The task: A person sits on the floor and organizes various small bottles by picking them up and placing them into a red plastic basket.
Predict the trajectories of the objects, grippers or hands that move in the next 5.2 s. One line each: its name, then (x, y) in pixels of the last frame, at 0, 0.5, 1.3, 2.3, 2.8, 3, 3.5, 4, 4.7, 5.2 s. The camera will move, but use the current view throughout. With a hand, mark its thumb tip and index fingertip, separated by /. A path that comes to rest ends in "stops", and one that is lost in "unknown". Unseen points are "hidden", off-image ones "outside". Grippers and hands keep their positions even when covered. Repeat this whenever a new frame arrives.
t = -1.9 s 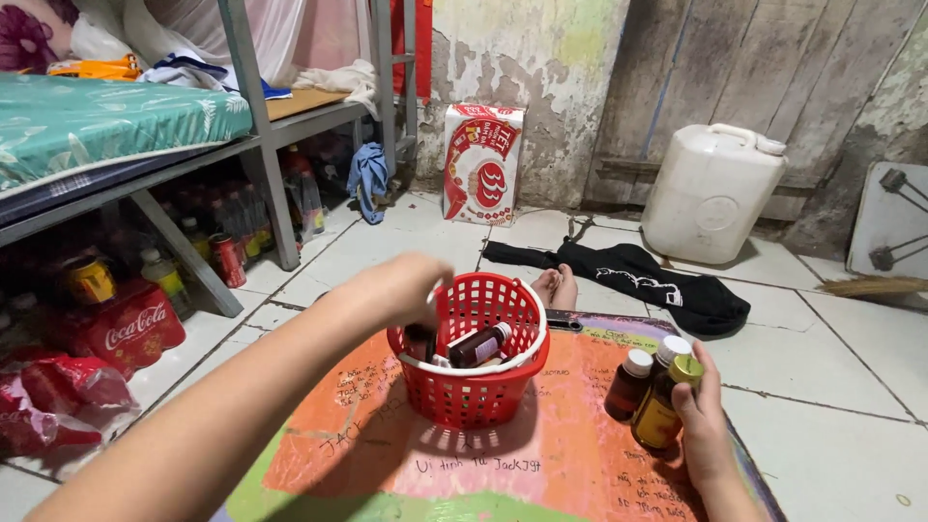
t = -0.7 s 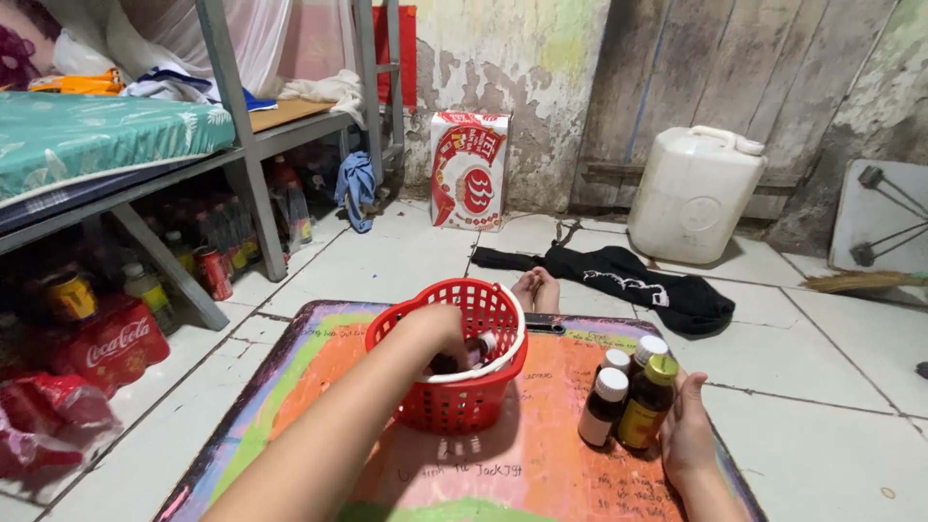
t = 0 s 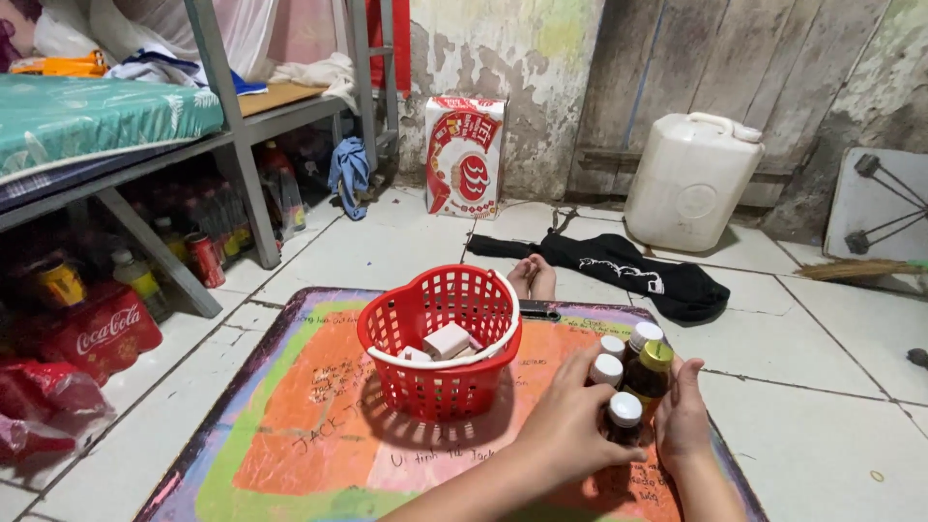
large brown bottle with white cap and pale blue label: (641, 344) (641, 344) (641, 344) (641, 344) (641, 344) (641, 344) (641, 344) (641, 344) (641, 344) (613, 360)
medium dark bottle with white cap and white label: (603, 380) (581, 360) (410, 330) (397, 304) (390, 308) hidden hidden hidden hidden hidden
small brown bottle with white cap: (621, 426) (618, 418) (614, 423) (616, 356) (405, 286) (400, 298) (412, 325) (406, 316) (414, 322) (419, 327)
small brown bottle with white cap: (609, 351) (609, 351) (609, 351) (609, 351) (609, 351) (609, 351) (609, 351) (582, 338) (422, 300) (433, 289)
left hand: (639, 455)/(616, 395) (636, 412)/(611, 366) (411, 330)/(411, 304) (398, 308)/(402, 278) (392, 317)/(400, 288) (392, 321)/(391, 280) (429, 316)/(411, 297) (421, 311)/(413, 293) (414, 318)/(418, 291) (432, 322)/(439, 262)
right hand: (704, 360)/(649, 339) (694, 360)/(652, 338) (640, 379)/(646, 383) (598, 359)/(626, 338) (393, 269)/(417, 267) (391, 278)/(405, 284) (487, 292)/(488, 274) (591, 342)/(578, 316) (446, 308)/(433, 249) (623, 353)/(622, 325)

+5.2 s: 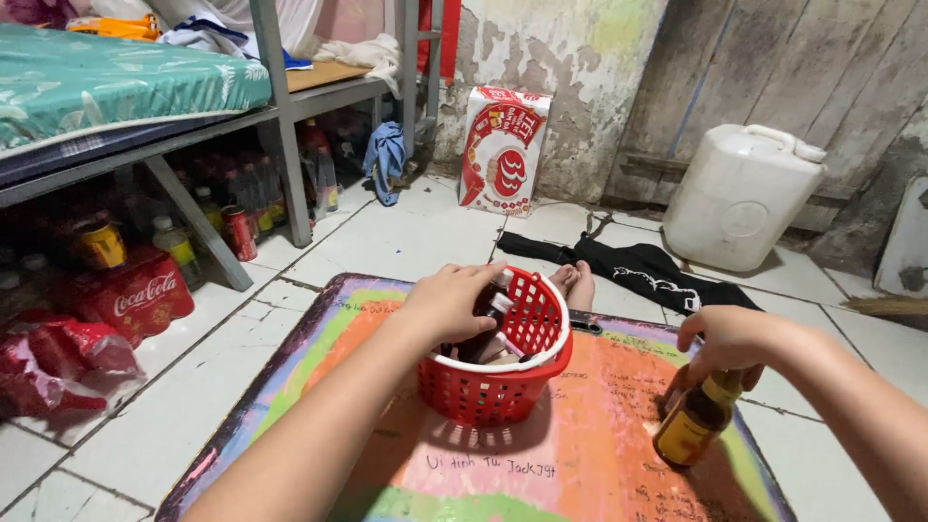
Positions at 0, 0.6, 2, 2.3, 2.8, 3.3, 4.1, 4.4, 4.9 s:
brown bottle with yellow cap and label: (695, 421) (695, 421) (710, 388) (581, 304) (486, 341) (507, 342) (581, 282) (726, 385) (687, 382)
large brown bottle with white cap and pale blue label: (682, 389) (564, 292) (510, 282) (510, 282) (510, 282) (511, 290) (648, 263) (726, 377) (706, 403)
small brown bottle with white cap: (480, 331) (500, 345) stops
small brown bottle with white cap: (493, 291) (490, 300) (481, 307) (477, 311) hidden hidden hidden (491, 307) (491, 307)
left hand: (488, 324)/(500, 264) (489, 315)/(492, 297) (480, 302)/(485, 274) (485, 300)/(482, 290) (506, 274)/(489, 299) (482, 365)/(487, 316) (565, 319)/(539, 275) (693, 408)/(665, 366) (662, 395)/(633, 366)
right hand: (690, 382)/(688, 351) (586, 267)/(589, 237) (687, 366)/(714, 325) (577, 309)/(596, 245) (483, 343)/(490, 264) (522, 287)/(517, 254) (669, 244)/(668, 243) (721, 352)/(737, 332) (694, 376)/(703, 347)

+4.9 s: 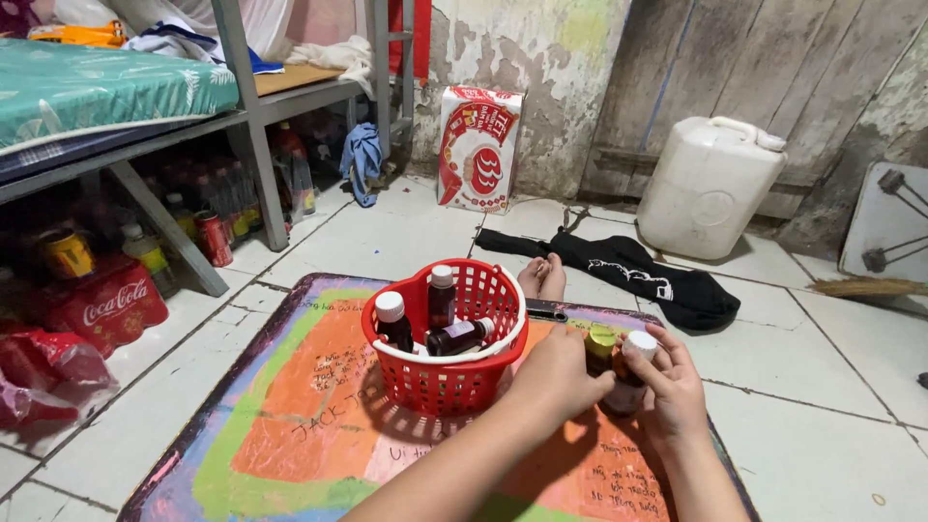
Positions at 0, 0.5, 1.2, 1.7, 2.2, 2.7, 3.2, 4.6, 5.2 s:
brown bottle with yellow cap and label: (600, 352) (573, 367) stops
medium dark bottle with white cap and white label: (393, 323) (393, 323) hidden hidden hidden hidden (639, 359) (534, 310) (403, 319)
small brown bottle with white cap: (458, 336) (458, 336) (458, 336) (452, 337) (450, 336) (695, 371) (662, 394) (644, 405) (645, 398)
small brown bottle with white cap: (441, 297) (441, 297) (448, 296) (435, 300) (427, 301) (518, 310) (641, 405) (608, 416) (606, 417)
left hand: (605, 373)/(580, 348) (597, 322)/(568, 294) (460, 310)/(453, 278) (454, 291)/(444, 277) (448, 270)/(427, 274) (551, 272)/(514, 283) (665, 382)/(643, 372) (552, 307)/(537, 290) (418, 320)/(399, 294)
right hand: (636, 354)/(646, 326) (677, 348)/(616, 346) (706, 338)/(674, 324) (487, 340)/(479, 319) (478, 328)/(472, 301) (724, 320)/(697, 316) (666, 376)/(658, 356) (620, 399)/(660, 358) (605, 397)/(615, 376)

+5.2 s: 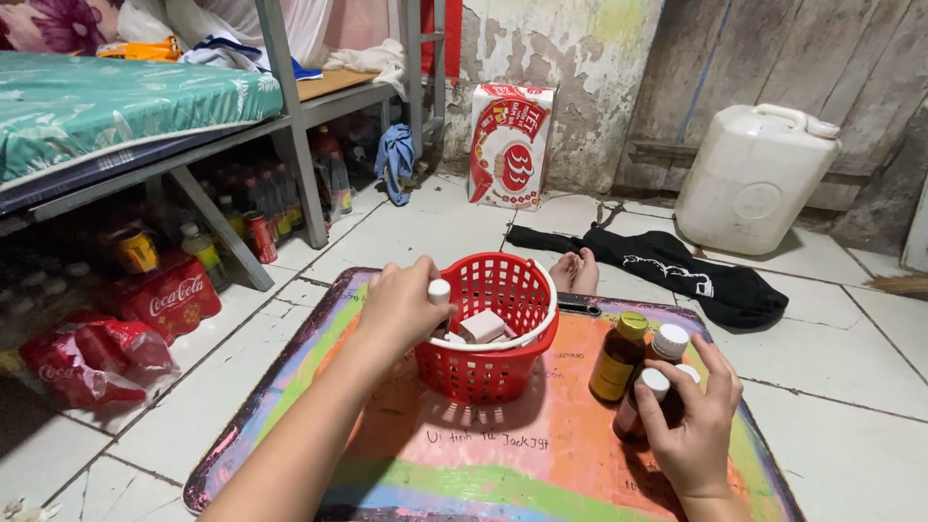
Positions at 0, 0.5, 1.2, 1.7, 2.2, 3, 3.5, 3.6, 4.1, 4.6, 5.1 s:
brown bottle with yellow cap and label: (618, 360) (618, 360) (618, 360) (618, 360) (618, 360) (618, 360) (618, 360) (618, 360) (603, 358) (614, 297) (495, 264)
large brown bottle with white cap and pale blue label: (661, 355) (661, 355) (661, 355) (661, 355) (661, 355) (661, 355) (661, 355) (661, 355) (641, 381) (649, 333) (524, 294)
small brown bottle with white cap: (679, 391) (679, 391) (679, 391) (666, 402) (596, 455) (559, 274) (478, 300) (472, 303) stops
small brown bottle with white cap: (639, 405) (558, 301) (456, 314) (454, 323) (453, 317) (456, 311) hidden hidden hidden hidden hidden
left hand: (452, 310)/(434, 284) (448, 311)/(435, 293) (445, 315)/(472, 277) (455, 297)/(463, 288) (456, 292)/(460, 284) (461, 301)/(467, 269) (464, 297)/(481, 266) (469, 300)/(479, 266) (472, 307)/(477, 266) (468, 278)/(474, 270) (474, 255)/(473, 272)
right hand: (638, 386)/(648, 366) (543, 286)/(567, 262) (476, 296)/(475, 285) (680, 409)/(698, 374) (630, 417)/(619, 393) (543, 296)/(555, 269) (470, 316)/(484, 280) (480, 299)/(494, 263) (600, 334)/(606, 312) (625, 274)/(652, 279) (490, 228)/(524, 229)

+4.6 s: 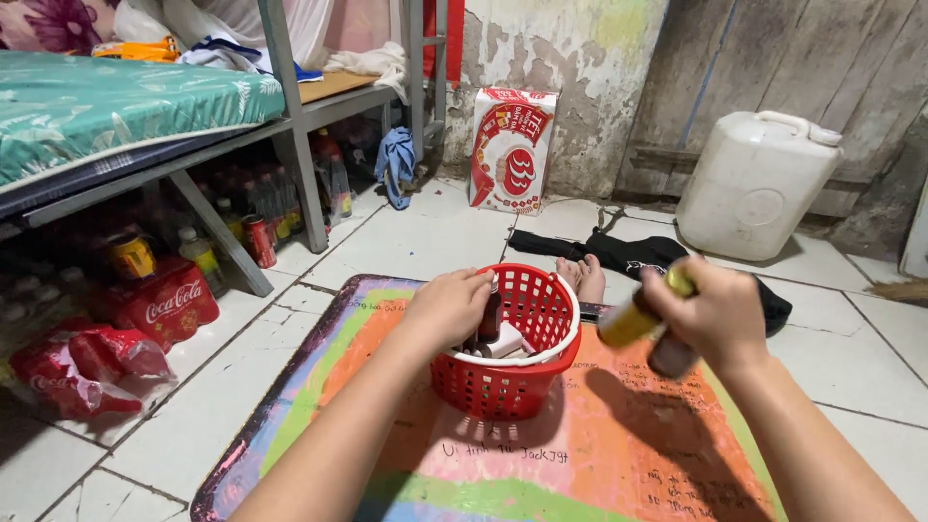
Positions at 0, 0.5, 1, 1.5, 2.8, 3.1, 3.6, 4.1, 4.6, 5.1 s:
brown bottle with yellow cap and label: (641, 309) (515, 273) (508, 289) (526, 299) (526, 299) (526, 299) (526, 299) (526, 299) (526, 299) (528, 310)
large brown bottle with white cap and pale blue label: (676, 345) (541, 305) (528, 320) (623, 295) (668, 360) (675, 346) (675, 341) (660, 354) stops
medium dark bottle with white cap and white label: hidden hidden hidden (471, 307) (612, 456) (629, 432) (625, 421) (621, 410) stops
small brown bottle with white cap: hidden hidden hidden hidden (668, 423) (687, 405) (703, 406) (678, 408) (689, 401) (689, 401)
left hand: (485, 287)/(490, 278) (495, 264)/(489, 281) (495, 284)/(490, 276) (478, 302)/(463, 279) (688, 420)/(650, 387) (698, 403)/(679, 366) (701, 386)/(681, 347) (503, 313)/(506, 272) (499, 292)/(501, 274) (497, 304)/(496, 278)
right hand: (646, 283)/(673, 289) (507, 235)/(541, 237) (498, 260)/(527, 249) (645, 284)/(676, 254) (733, 345)/(672, 333) (734, 346)/(673, 338) (725, 344)/(663, 346) (723, 348)/(674, 346) (565, 266)/(570, 236) (549, 283)/(539, 270)

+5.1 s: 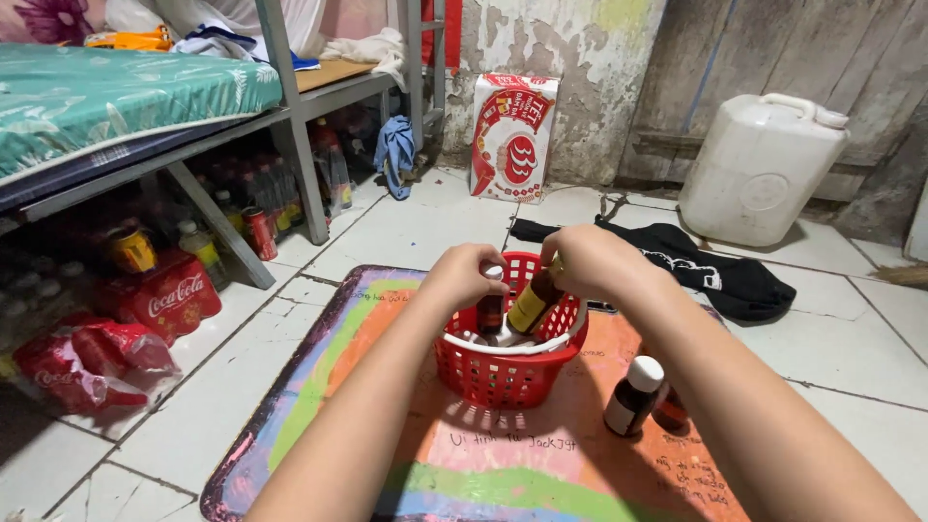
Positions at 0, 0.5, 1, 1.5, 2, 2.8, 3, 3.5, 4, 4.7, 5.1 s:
brown bottle with yellow cap and label: (535, 300) (780, 388) (712, 348) stops
medium dark bottle with white cap and white label: (632, 396) (632, 396) (632, 396) (632, 396) (636, 385) (643, 367) (642, 372) (646, 331) (459, 310) (449, 308) (448, 313)
small brown bottle with white cap: (490, 302) (488, 302) (493, 304) (558, 208) (695, 415) (670, 395) (672, 402) (668, 409) (668, 409) (649, 357) (494, 279)
left hand: (504, 294)/(502, 267) (500, 294)/(498, 270) (504, 294)/(502, 272) (596, 225)/(578, 169) (724, 431)/(708, 398) (685, 426)/(638, 311) (686, 416)/(642, 323) (676, 327)/(640, 301) (483, 303)/(458, 292) (452, 311)/(441, 269) (457, 308)/(447, 265)
right hand: (557, 272)/(546, 259) (816, 322)/(827, 282) (720, 340)/(737, 311) (783, 351)/(719, 327) (767, 345)/(708, 337) (755, 341)/(703, 331) (755, 343)/(701, 335) (759, 343)/(705, 338) (758, 350)/(733, 335) (665, 340)/(655, 330) (499, 281)/(494, 237)

